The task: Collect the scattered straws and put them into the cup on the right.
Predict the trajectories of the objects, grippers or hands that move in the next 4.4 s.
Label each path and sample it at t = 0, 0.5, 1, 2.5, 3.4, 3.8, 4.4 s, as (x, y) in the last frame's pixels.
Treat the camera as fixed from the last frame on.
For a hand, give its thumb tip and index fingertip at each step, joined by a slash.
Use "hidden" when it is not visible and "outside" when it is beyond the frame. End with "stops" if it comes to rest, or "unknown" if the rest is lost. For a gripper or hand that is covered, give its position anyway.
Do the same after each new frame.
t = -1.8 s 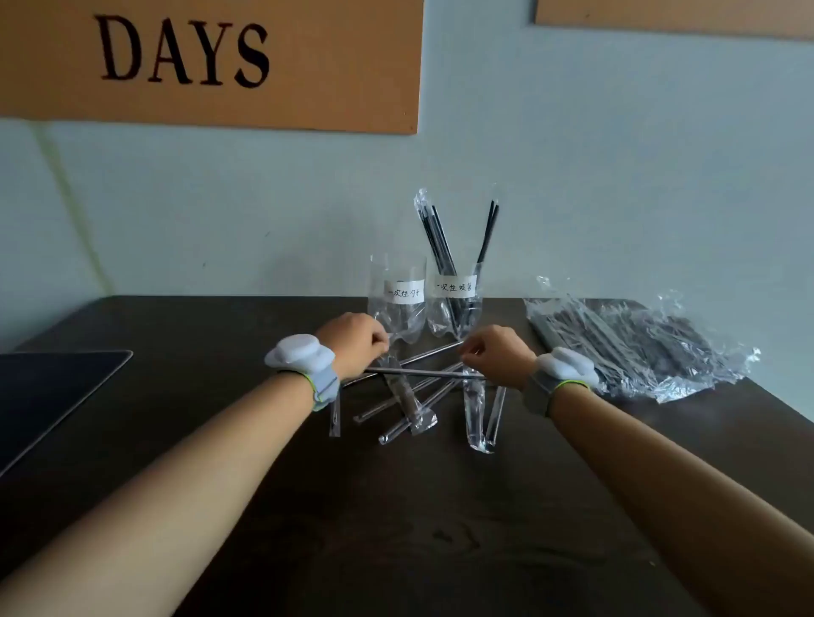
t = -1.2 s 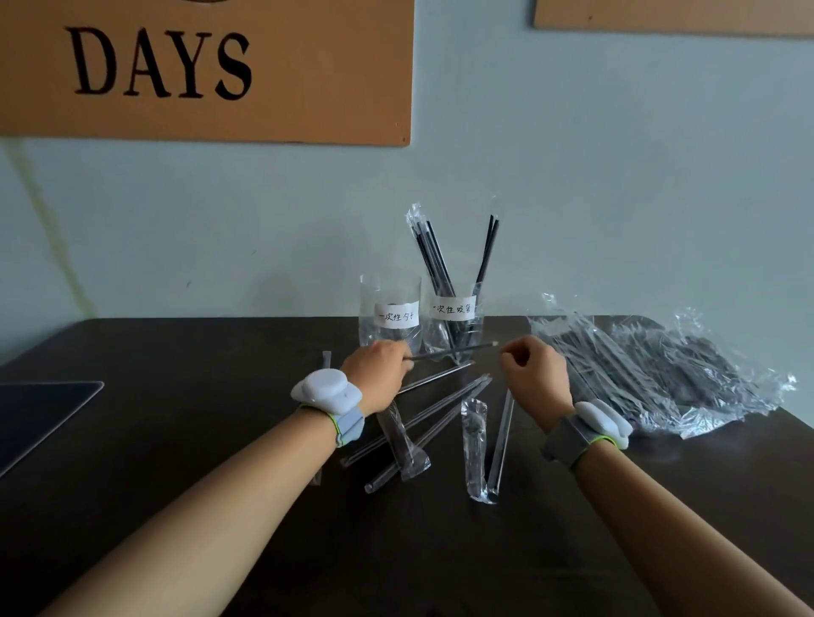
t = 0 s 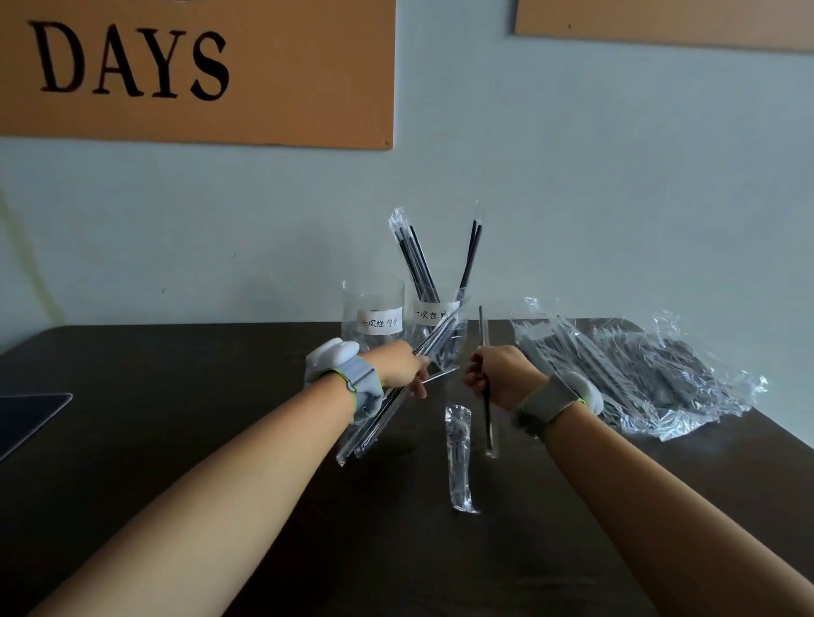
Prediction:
small bunch of wrapped black straws: (401, 385) (463, 368) (487, 367) (450, 313) (451, 173) (449, 282) (451, 276)
wrapped plastic spoon: (357, 454) (357, 454) (357, 454) (357, 454) (357, 454) (357, 454) (338, 427)
left hand: (425, 359)/(423, 389) (449, 358)/(451, 379) (381, 392)/(375, 390) (441, 299)/(441, 304) (458, 208)/(439, 197) (444, 243)/(426, 236) (362, 401)/(342, 392)
right hand: (477, 359)/(472, 360) (466, 344)/(467, 347) (482, 330)/(488, 337) (432, 271)/(423, 298) (449, 182)/(452, 181) (452, 222)/(464, 220) (434, 426)/(456, 428)

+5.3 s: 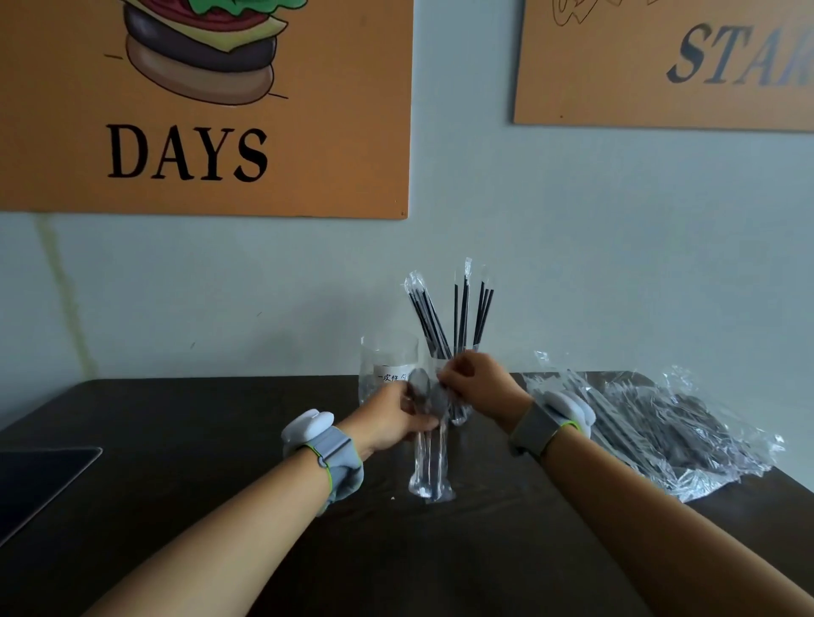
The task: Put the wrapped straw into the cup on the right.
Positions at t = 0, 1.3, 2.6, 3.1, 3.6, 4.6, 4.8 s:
large bundle of wrapped black straws: (610, 433) (610, 433) (491, 309) (422, 384) (435, 364) (472, 394) (457, 357)
long clear plastic bag with label: (613, 438) (613, 438) (507, 324) (435, 417) (449, 397) (492, 410) (491, 415)
left hand: (436, 424)/(430, 408) (426, 293)/(431, 279) (426, 256)/(441, 279) (393, 322)/(419, 342) (361, 296)/(374, 295) (458, 368)/(459, 364) (465, 415)/(465, 411)
right hand: (437, 373)/(442, 378) (559, 368)/(581, 354) (495, 362)/(526, 297) (401, 465)/(452, 366) (450, 442)/(470, 370) (493, 421)/(499, 353) (481, 419)/(502, 351)

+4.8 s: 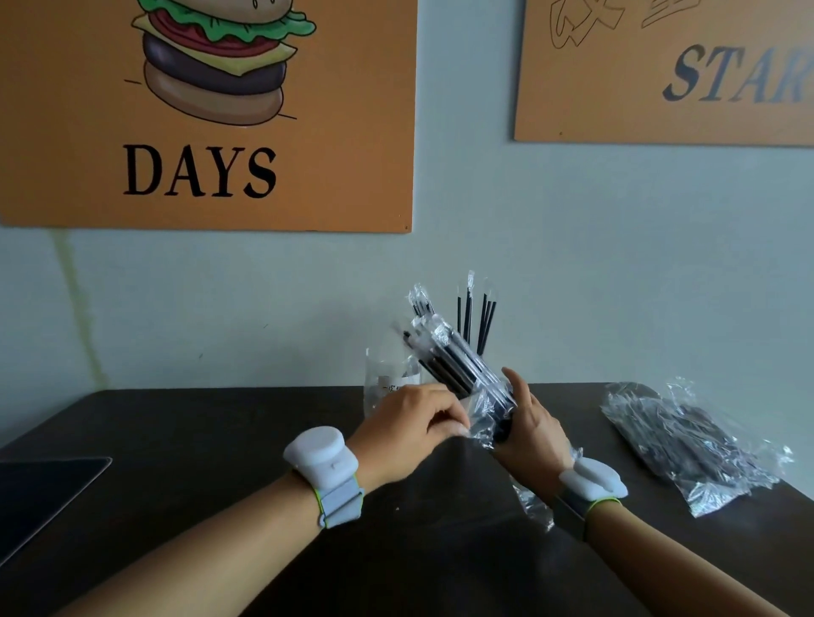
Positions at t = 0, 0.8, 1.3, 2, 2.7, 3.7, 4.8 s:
large bundle of wrapped black straws: (460, 369) (433, 355) (440, 322) (453, 239) (457, 297) (471, 308) (462, 342)
long clear plastic bag with label: (493, 426) (470, 431) (497, 429) (531, 502) stops
left hand: (468, 426)/(468, 423) (476, 351)/(454, 354) (438, 280)/(427, 275) (459, 201)/(439, 192) (473, 270)/(457, 264) (473, 342)/(403, 297) (485, 323)/(469, 311)
right hand: (484, 431)/(504, 363) (451, 434)/(464, 380) (499, 444)/(504, 379) (491, 355)/(508, 332) (450, 355)/(489, 321) (452, 336)/(472, 317) (449, 340)/(454, 310)

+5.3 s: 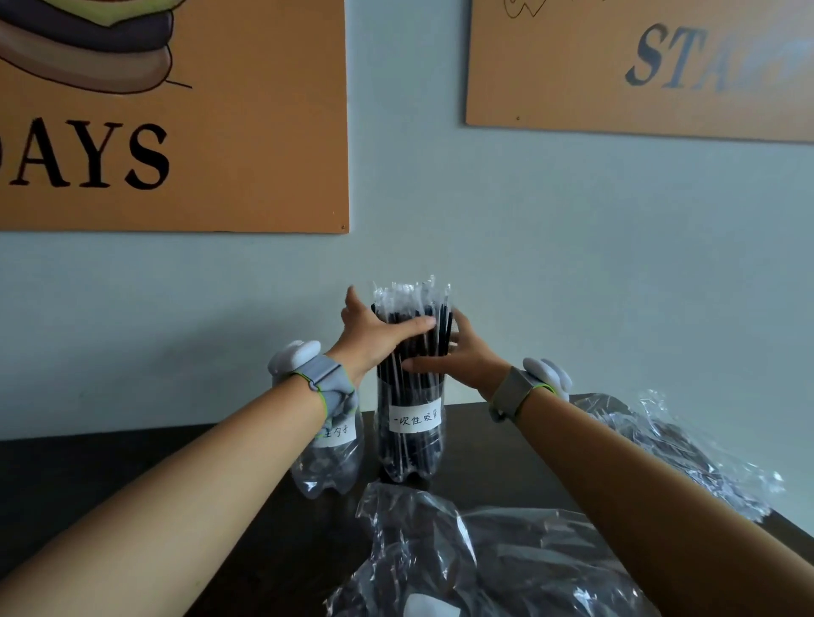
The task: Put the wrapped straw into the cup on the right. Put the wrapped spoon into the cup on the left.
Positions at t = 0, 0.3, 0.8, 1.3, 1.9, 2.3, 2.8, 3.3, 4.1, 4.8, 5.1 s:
bundle of wrapped spoons: (680, 455) (680, 455) (680, 455) (685, 471) (680, 393) (641, 330) (392, 386) (356, 412) (367, 410) (345, 417) (335, 412)
small clear plastic bag: (688, 458) (688, 458) (688, 458) (692, 480) (692, 402) (671, 352) (405, 431) (344, 450) (330, 492) (332, 512) (343, 524)
left hand: (434, 318)/(353, 288) (452, 263)/(407, 220) (585, 456)/(577, 412) (578, 470)/(571, 438) (597, 411)/(539, 386) (600, 315)/(581, 333) (413, 372)/(422, 359) (291, 329)/(265, 274) (300, 386)/(331, 406) (401, 433)/(360, 347) (390, 401)/(351, 342)
right hand: (405, 366)/(443, 309) (494, 293)/(502, 300) (632, 463)/(684, 420) (658, 483)/(677, 455) (669, 405)/(662, 404) (568, 380)/(583, 367) (376, 437)/(398, 326) (352, 477)/(376, 417) (353, 461)/(398, 406) (323, 501)/(337, 421) (324, 497)/(329, 432)

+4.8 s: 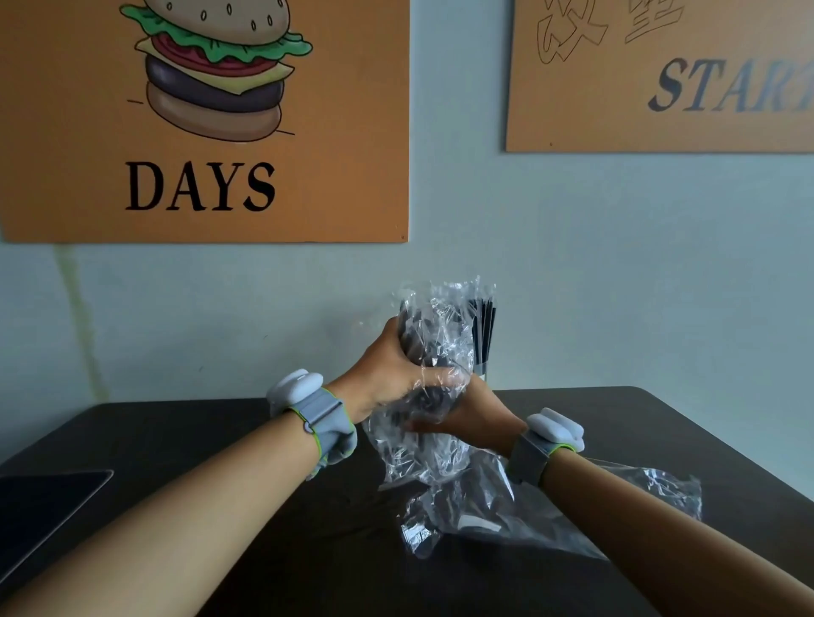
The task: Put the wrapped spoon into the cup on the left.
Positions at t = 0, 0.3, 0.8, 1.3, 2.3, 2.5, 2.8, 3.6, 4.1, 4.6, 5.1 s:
bundle of wrapped spoons: (435, 350) (427, 348) (413, 338) (382, 288) (343, 296) (352, 287) (387, 279) (371, 320) (385, 322) (389, 350) (385, 382)
small clear plastic bag: (426, 407) (431, 415) (436, 429) (489, 454) (548, 421) (522, 406) stops
left hand: (461, 379)/(428, 324) (451, 360)/(422, 320) (430, 313)/(412, 305) (384, 249)/(373, 248) (349, 267)/(326, 264) (366, 264)/(340, 249) (407, 273)/(383, 247) (376, 295)/(356, 293) (404, 297)/(383, 288) (404, 318)/(378, 308) (427, 308)/(382, 278)
right hand: (405, 426)/(410, 378) (406, 424)/(405, 385) (413, 434)/(434, 380) (461, 418)/(465, 380) (543, 386)/(566, 401) (535, 351)/(557, 346) (399, 364)/(399, 342) (396, 376)/(399, 376) (393, 375)/(401, 378) (392, 379)/(391, 380) (396, 375)/(385, 377)

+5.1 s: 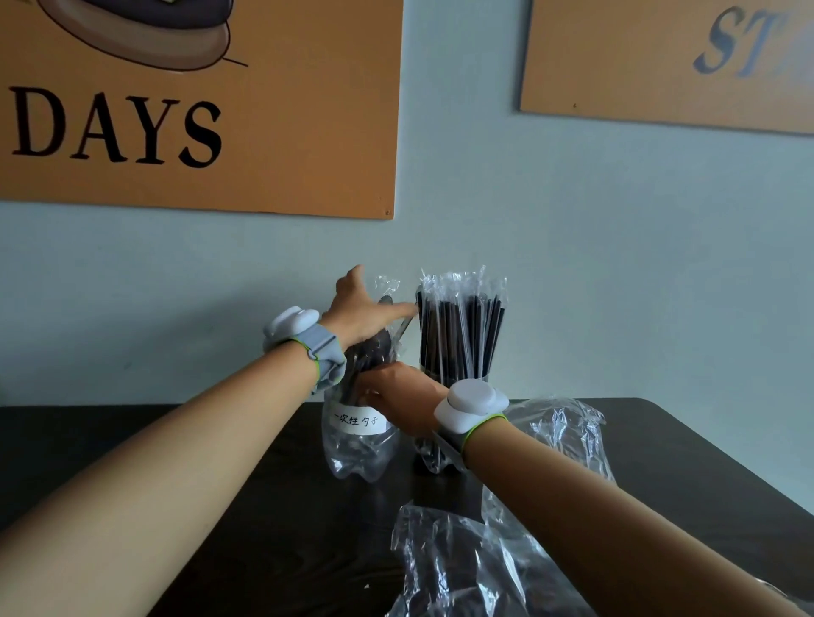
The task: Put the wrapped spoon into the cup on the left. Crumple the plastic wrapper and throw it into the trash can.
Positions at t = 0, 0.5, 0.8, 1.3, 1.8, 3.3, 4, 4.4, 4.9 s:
long clear plastic bag with label: (477, 570) (477, 570) (477, 570) (477, 570) (477, 570) (623, 566) outside hidden hidden
small clear plastic bag: (557, 445) (557, 445) (557, 445) (557, 445) (557, 445) (672, 536) outside hidden hidden
left hand: (415, 304)/(358, 263) (409, 328)/(405, 316) (393, 325)/(386, 331) (391, 303)/(391, 275) (370, 260)/(378, 257) (616, 424)/(642, 441) unknown
right hand: (371, 392)/(357, 392) (364, 392)/(350, 393) (365, 389)/(365, 388) (359, 388)/(370, 376) (419, 350)/(417, 347) (598, 530)/(556, 412) outside unknown

